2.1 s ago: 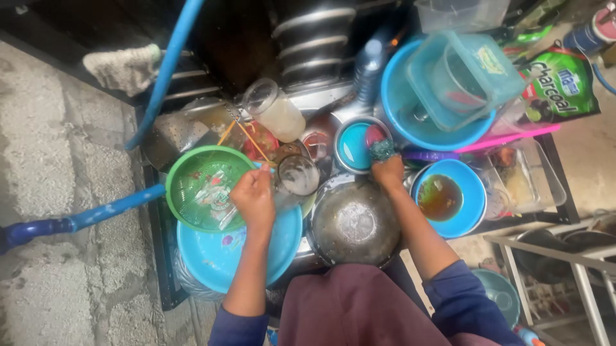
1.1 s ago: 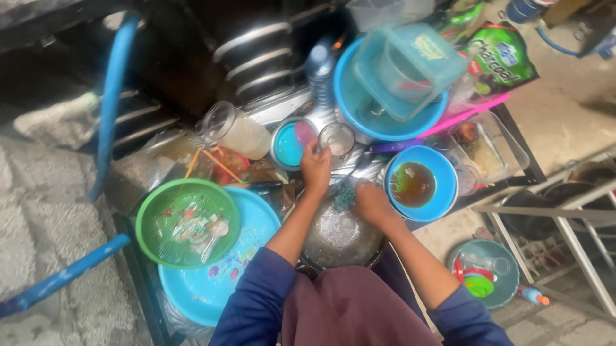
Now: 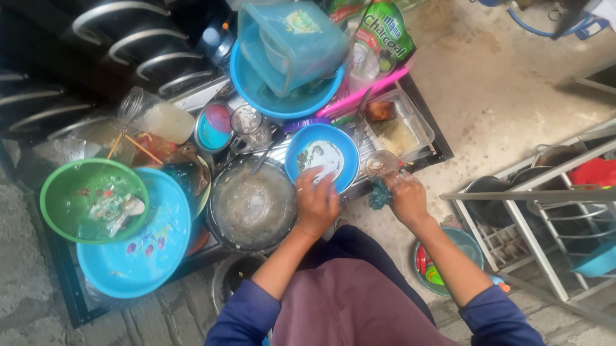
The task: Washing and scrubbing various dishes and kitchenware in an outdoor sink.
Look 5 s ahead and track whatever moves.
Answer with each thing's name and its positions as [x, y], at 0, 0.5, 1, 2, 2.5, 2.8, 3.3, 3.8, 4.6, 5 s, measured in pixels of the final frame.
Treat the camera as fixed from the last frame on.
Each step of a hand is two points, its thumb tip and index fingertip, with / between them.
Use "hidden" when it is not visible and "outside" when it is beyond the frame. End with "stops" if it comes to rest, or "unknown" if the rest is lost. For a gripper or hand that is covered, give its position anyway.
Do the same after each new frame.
green scouring pad: [379, 195] [411, 117] [379, 132] [218, 130] [241, 154] [250, 173] [364, 173] [365, 167] [361, 138] [311, 176]
small clear drinking glass: [382, 165] [334, 151] [276, 166] [217, 168] [222, 169] [222, 162] [277, 154] [283, 153] [275, 156] [274, 156]
clear drinking glass: hidden hidden hidden hidden hidden hidden hidden hidden [347, 114] [327, 145]
left hand: [331, 186]/[331, 172] [348, 157]/[313, 135] [282, 164]/[252, 149] [207, 171]/[221, 149] [221, 164]/[224, 152] [225, 160]/[208, 156] [286, 167]/[267, 143] [292, 164]/[282, 145] [282, 170]/[274, 159] [295, 150]/[282, 117]
right hand: [392, 190]/[385, 181] [390, 132]/[410, 109] [388, 137]/[384, 120] [201, 157]/[206, 145] [216, 149]/[224, 146] [234, 169]/[239, 163] [358, 174]/[368, 167] [365, 173]/[371, 166] [369, 141]/[362, 125] [327, 164]/[311, 154]

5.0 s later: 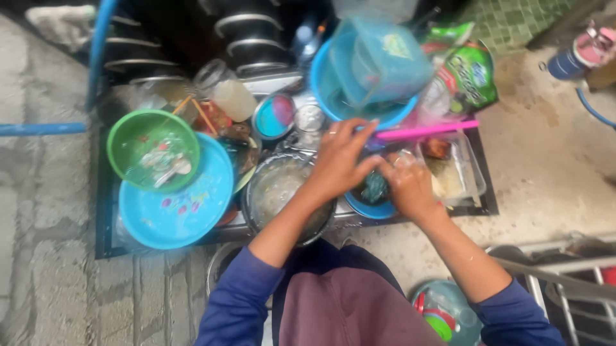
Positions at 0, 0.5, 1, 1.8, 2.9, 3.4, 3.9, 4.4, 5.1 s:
green scouring pad: [373, 187] [299, 192] [267, 186] [282, 177] [306, 170] [393, 169] [399, 164] [393, 160] [364, 172]
clear drinking glass: [399, 163] [291, 168] [260, 167] [281, 177] [266, 156] [300, 168] [332, 203] [316, 184] [311, 149]
left hand: [377, 160]/[375, 125] [155, 169]/[155, 168] [251, 181]/[232, 144] [272, 197]/[272, 151] [263, 154]/[254, 143] [314, 176]/[284, 154] [338, 217]/[322, 185] [325, 197]/[309, 165] [317, 166]/[303, 134]
right hand: [392, 181]/[382, 168] [311, 194]/[295, 177] [250, 186]/[254, 168] [258, 190]/[267, 174] [281, 157]/[282, 152] [402, 178]/[408, 164] [408, 173]/[412, 158] [399, 161]/[398, 152] [360, 173]/[361, 164]

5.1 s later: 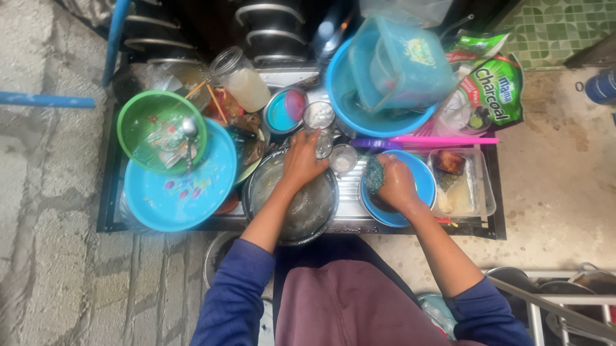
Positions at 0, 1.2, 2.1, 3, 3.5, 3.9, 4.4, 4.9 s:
green scouring pad: [374, 174] [380, 174] [306, 132] [282, 159] [426, 158] [468, 193] [459, 178] [450, 166]
clear glass tumbler: hidden [367, 171] [270, 159] [214, 160] stops
wide clear glass cup: hidden hidden hidden hidden hidden hidden [446, 93] [491, 86]
left hand: [327, 163]/[317, 129] [361, 174]/[367, 145] [270, 167]/[274, 141] [231, 164]/[198, 148] [324, 146]/[322, 131] [472, 120]/[468, 119] [458, 113]/[455, 111] [482, 83]/[485, 79]
right hand: [370, 175]/[372, 166] [351, 198]/[350, 181] [271, 133]/[280, 141] [275, 135]/[265, 151] [413, 146]/[424, 141] [448, 180]/[448, 177] [456, 180]/[466, 184] [442, 180]/[457, 174]

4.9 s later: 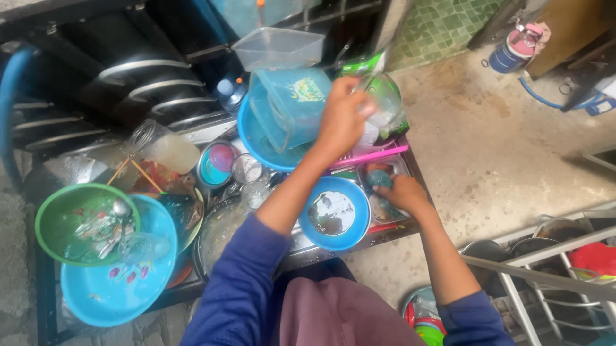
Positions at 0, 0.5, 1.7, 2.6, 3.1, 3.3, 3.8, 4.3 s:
green scouring pad: [379, 180] [310, 190] [202, 206] [185, 253] [220, 232] [238, 226] [270, 235] [237, 196]
wide clear glass cup: [380, 104] [280, 211] [222, 227] [135, 294] [136, 283] [118, 289] stops
small stainless steel bowl: [218, 163] [218, 163] [218, 163] [218, 163] [218, 163] [218, 163] [229, 167] [197, 166]
left hand: [364, 110]/[366, 106] [261, 214]/[258, 194] [196, 228]/[214, 211] [128, 292]/[91, 316] [130, 300]/[81, 297] [103, 289]/[49, 291] [246, 186]/[249, 186] [171, 170]/[182, 173]
right hand: [376, 196]/[389, 185] [306, 187]/[300, 173] [175, 218]/[188, 213] [169, 240]/[168, 240] [209, 214]/[210, 212] [229, 209]/[231, 207] [265, 216]/[266, 212] [241, 166]/[241, 166]

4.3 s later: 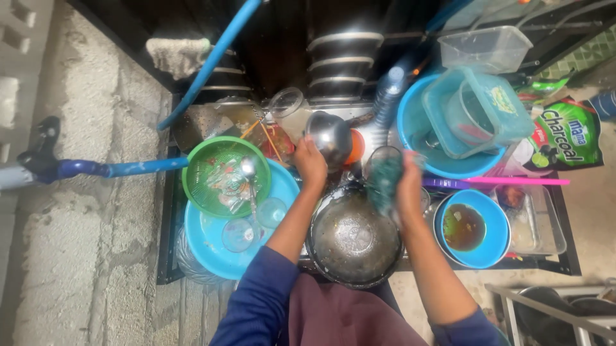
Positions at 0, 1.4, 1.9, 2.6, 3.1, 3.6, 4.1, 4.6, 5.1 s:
green scouring pad: [384, 181] [367, 171] [360, 145] [356, 150] [363, 162] [351, 164] [339, 165] [328, 166] [319, 160]
small stainless steel bowl: [328, 138] [340, 144] [318, 145] [325, 153] [328, 162] [335, 159] [335, 155] [325, 148] [325, 148]
left hand: [310, 135]/[314, 140] [310, 146]/[320, 140] [305, 133]/[302, 133] [289, 143]/[300, 143] [311, 140]/[323, 144] [319, 146]/[317, 135] [318, 150]/[319, 138] [314, 155]/[318, 137] [308, 153]/[312, 143]
right hand: [406, 154]/[394, 152] [362, 143]/[364, 141] [353, 131]/[354, 136] [352, 116]/[357, 138] [345, 137]/[347, 138] [332, 158]/[335, 155] [324, 185]/[321, 173] [324, 177]/[324, 168] [323, 180]/[326, 170]

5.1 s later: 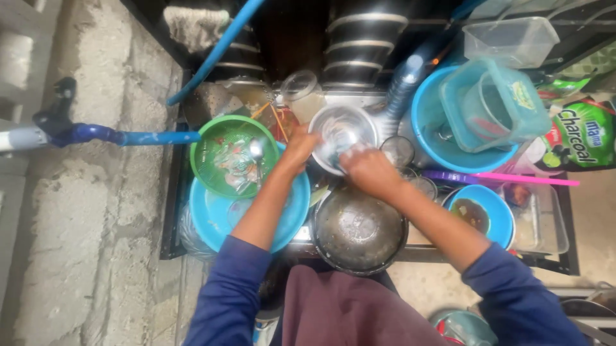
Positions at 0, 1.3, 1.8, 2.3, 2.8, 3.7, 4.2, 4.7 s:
green scouring pad: [339, 150] [374, 111] [380, 146] [434, 176] [442, 197] [432, 200] [357, 191] [355, 197]
small stainless steel bowl: [343, 138] [348, 141] [359, 132] [355, 133] [372, 139] [354, 138] stops
left hand: [325, 142]/[330, 133] [334, 140]/[343, 149] [353, 151]/[353, 157] [349, 157]/[354, 154] [369, 157]/[372, 154] [335, 146]/[330, 141] [290, 188]/[265, 164] [285, 187]/[266, 158]
right hand: [341, 171]/[344, 161] [368, 128]/[367, 126] [370, 156]/[381, 147] [446, 153]/[432, 156] [461, 182]/[450, 180] [446, 183]/[431, 183] [362, 174]/[357, 177] [357, 183]/[350, 180]

